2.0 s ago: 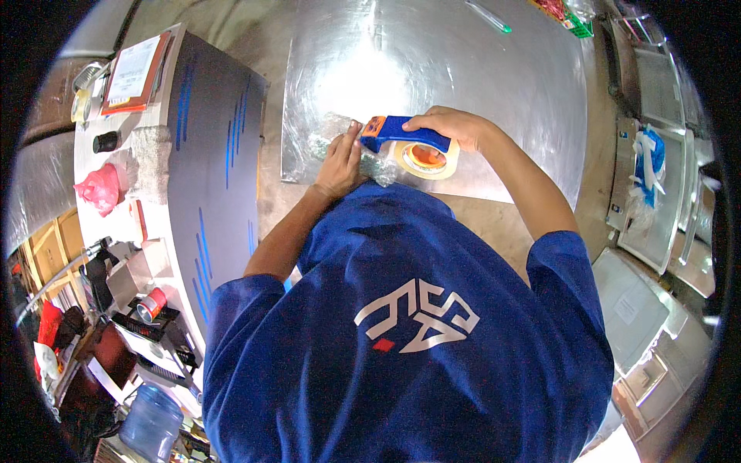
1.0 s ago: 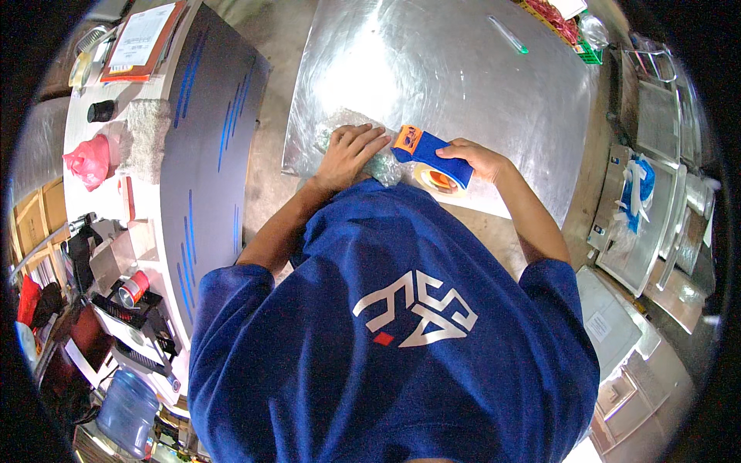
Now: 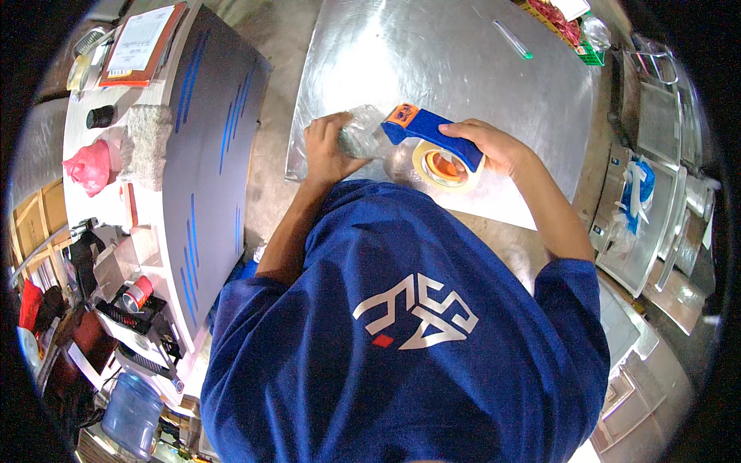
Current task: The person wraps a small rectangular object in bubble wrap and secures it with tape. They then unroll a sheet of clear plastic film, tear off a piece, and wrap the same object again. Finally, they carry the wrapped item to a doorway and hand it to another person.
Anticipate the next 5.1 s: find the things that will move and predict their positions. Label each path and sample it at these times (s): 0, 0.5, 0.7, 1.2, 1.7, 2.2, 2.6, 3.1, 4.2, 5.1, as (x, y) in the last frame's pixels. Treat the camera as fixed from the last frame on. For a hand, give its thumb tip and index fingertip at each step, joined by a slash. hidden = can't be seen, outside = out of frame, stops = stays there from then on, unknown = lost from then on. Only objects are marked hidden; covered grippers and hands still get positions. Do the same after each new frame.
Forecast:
small bubble-wrapped package: (353, 133) (332, 115) (337, 116) (356, 119) (345, 110) (327, 107) (318, 130) (338, 127) (364, 156) (343, 146)
blue and orange tape dispenser: (434, 142) (415, 160) (419, 158) (436, 153) (416, 164) (367, 156) (353, 170) (373, 182) (433, 188) (377, 202)
left hand: (371, 156)/(351, 118) (348, 131)/(318, 108) (351, 132)/(315, 101) (373, 130)/(350, 104) (349, 106)/(336, 97) (324, 104)/(314, 93) (330, 149)/(292, 97) (353, 142)/(319, 100) (363, 183)/(349, 106) (325, 179)/(344, 172)
right hand: (439, 125)/(436, 142) (426, 153)/(419, 165) (429, 153)/(421, 165) (446, 141)/(438, 159) (425, 165)/(420, 180) (367, 154)/(368, 167) (356, 172)/(358, 177) (367, 175)/(384, 194) (438, 190)/(437, 197) (384, 230)/(388, 185)

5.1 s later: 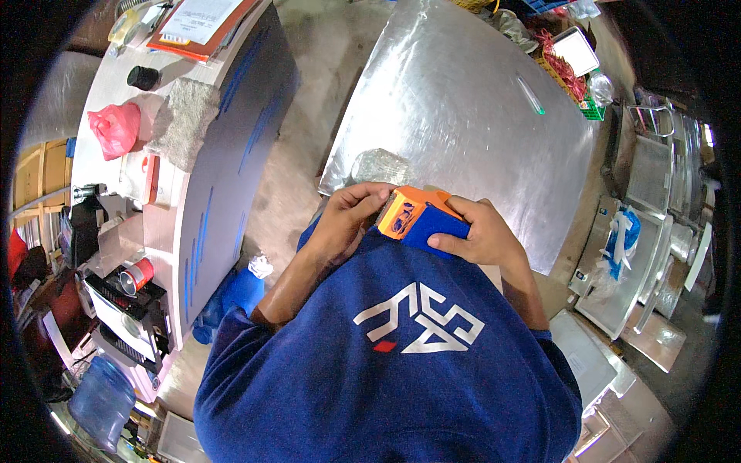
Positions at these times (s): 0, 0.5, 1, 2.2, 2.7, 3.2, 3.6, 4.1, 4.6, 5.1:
small bubble-wrapped package: (380, 169) (380, 169) (379, 171) (381, 158) (381, 165) (380, 164) (380, 167) (375, 156) (364, 144) (366, 140)
blue and orange tape dispenser: (423, 220) (423, 183) (425, 183) (444, 194) (441, 200) (438, 203) (423, 204) (404, 188) (402, 179) (413, 181)
left hand: (382, 192)/(397, 190) (342, 146)/(346, 149) (394, 201)/(368, 141) (393, 176)/(369, 137) (394, 180)/(382, 145) (388, 166)/(384, 141) (394, 179)/(385, 144) (394, 169)/(375, 128) (389, 141)/(357, 115) (390, 140)/(357, 115)
right hand: (429, 243)/(431, 207) (424, 187)/(441, 186) (427, 186)/(444, 191) (450, 197)/(453, 200) (446, 206)/(456, 207) (444, 209)/(448, 208) (427, 208)/(424, 207) (404, 189)/(397, 186) (403, 176)/(403, 183) (400, 176)/(424, 186)

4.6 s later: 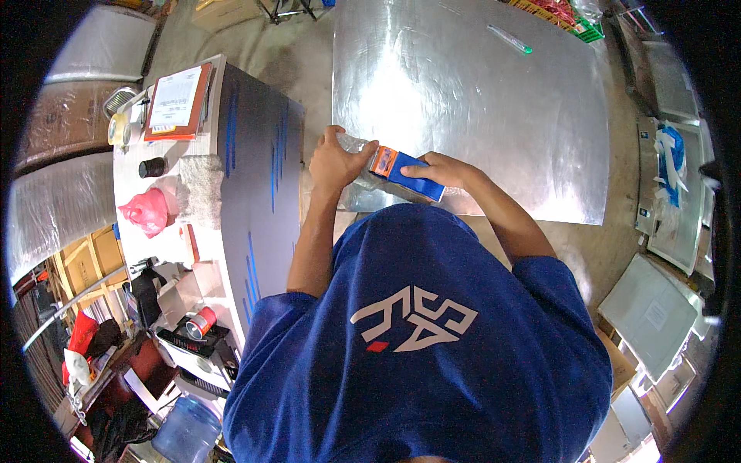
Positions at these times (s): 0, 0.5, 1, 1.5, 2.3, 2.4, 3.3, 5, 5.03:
small bubble-wrapped package: (357, 155) (357, 151) (354, 160) (416, 157) (413, 177) (413, 178) (408, 173) (376, 319) (375, 325)
blue and orange tape dispenser: (406, 174) (415, 172) (442, 148) (456, 156) stops
left hand: (376, 144)/(339, 132) (376, 143)/(339, 131) (363, 167)/(325, 139) (420, 209)/(394, 179) (405, 173)/(399, 148) (404, 173)/(398, 149) (394, 158)/(396, 145) (378, 317)/(350, 317) (376, 325)/(351, 324)
right hand: (403, 172)/(413, 176) (398, 173)/(431, 173) (433, 159)/(450, 147) (432, 143)/(427, 130) (412, 203)/(421, 153) (410, 195)/(418, 154) (406, 172)/(410, 149) (370, 238)/(370, 232) (362, 244)/(363, 238)

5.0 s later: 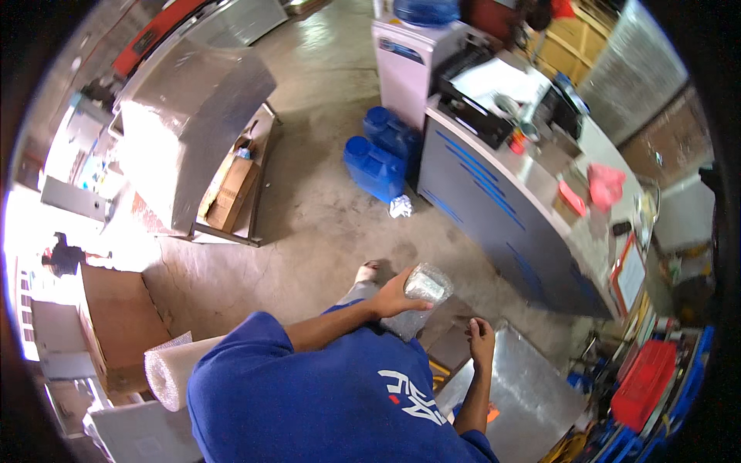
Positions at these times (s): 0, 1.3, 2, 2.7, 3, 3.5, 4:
small bubble-wrapped package: (418, 299) (278, 15) (245, 33) (301, 7) outside outside outside
left hand: (429, 309)/(423, 269) (268, 7)/(268, 12) (234, 27)/(235, 35) (301, 5)/(302, 9) outside outside outside
right hand: (471, 320)/(469, 319) (330, 59)/(331, 66) (324, 39)/(327, 43) (334, 19)/(335, 24) outside/(333, 3) outside/(355, 1) (371, 0)/(369, 6)

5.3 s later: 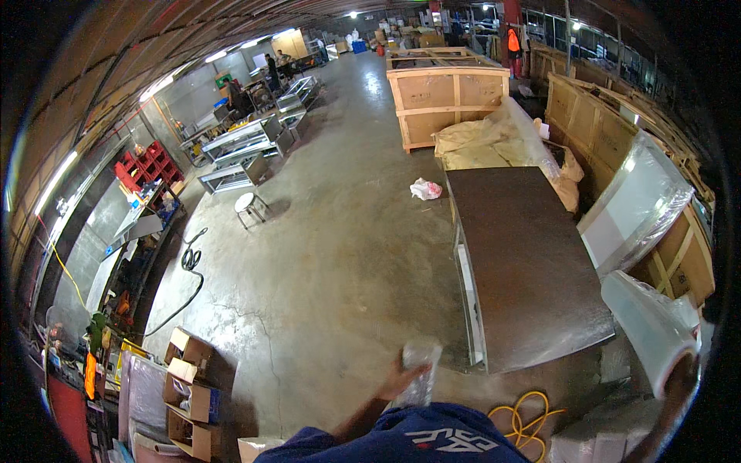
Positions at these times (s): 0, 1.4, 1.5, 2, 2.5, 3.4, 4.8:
small bubble-wrapped package: (417, 373) (496, 186) stops
roll of clear plastic film: (648, 328) (529, 281) (528, 282) (532, 278) (529, 280) (531, 279) (537, 279)
left hand: (425, 364)/(413, 348) (508, 197)/(509, 188) (510, 228)/(512, 228) (506, 265)/(504, 267) (482, 224)/(480, 226) (525, 257)/(539, 244) (530, 229)/(535, 222)
right hand: (677, 351)/(679, 348) (500, 278)/(522, 310) (501, 277)/(521, 309) (503, 273)/(533, 285) (515, 274)/(538, 298) (521, 274)/(546, 286) (528, 275)/(550, 297)

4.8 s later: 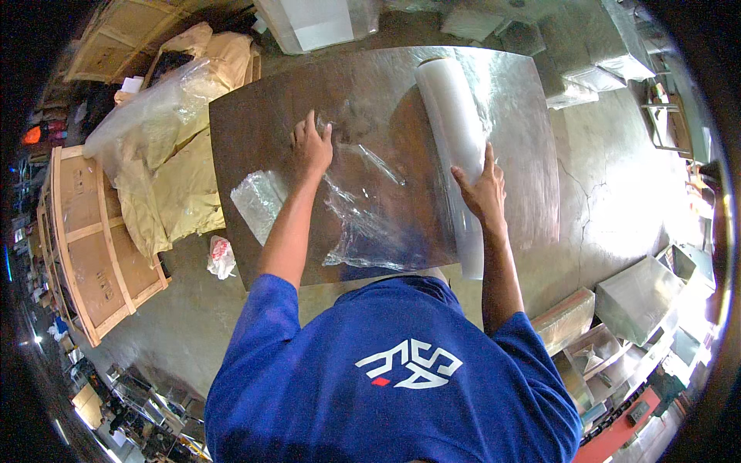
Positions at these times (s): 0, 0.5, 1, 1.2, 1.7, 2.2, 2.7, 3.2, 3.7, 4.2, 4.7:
small bubble-wrapped package: (259, 205) (259, 205) (259, 205) (269, 210) (356, 152) (371, 133) (416, 211) (525, 151) (508, 149) (503, 165) (503, 165)
left hand: (334, 128)/(318, 115) (323, 116)/(323, 118) (316, 113)/(316, 110) (317, 109)/(313, 113) (301, 99)/(296, 103) (291, 98)/(284, 99) (340, 252)/(343, 224) (329, 256)/(317, 229) (374, 134)/(360, 118) (408, 79)/(405, 78) (409, 81)/(406, 84)
right hand: (453, 174)/(492, 148) (379, 219)/(389, 204) (259, 236)/(273, 190) (272, 243)/(289, 195) (344, 192)/(391, 150) (371, 181)/(409, 130) (415, 253)/(449, 211) (503, 172)/(538, 163) (495, 138)/(521, 122) (416, 82)/(418, 67) (427, 83)/(425, 72)

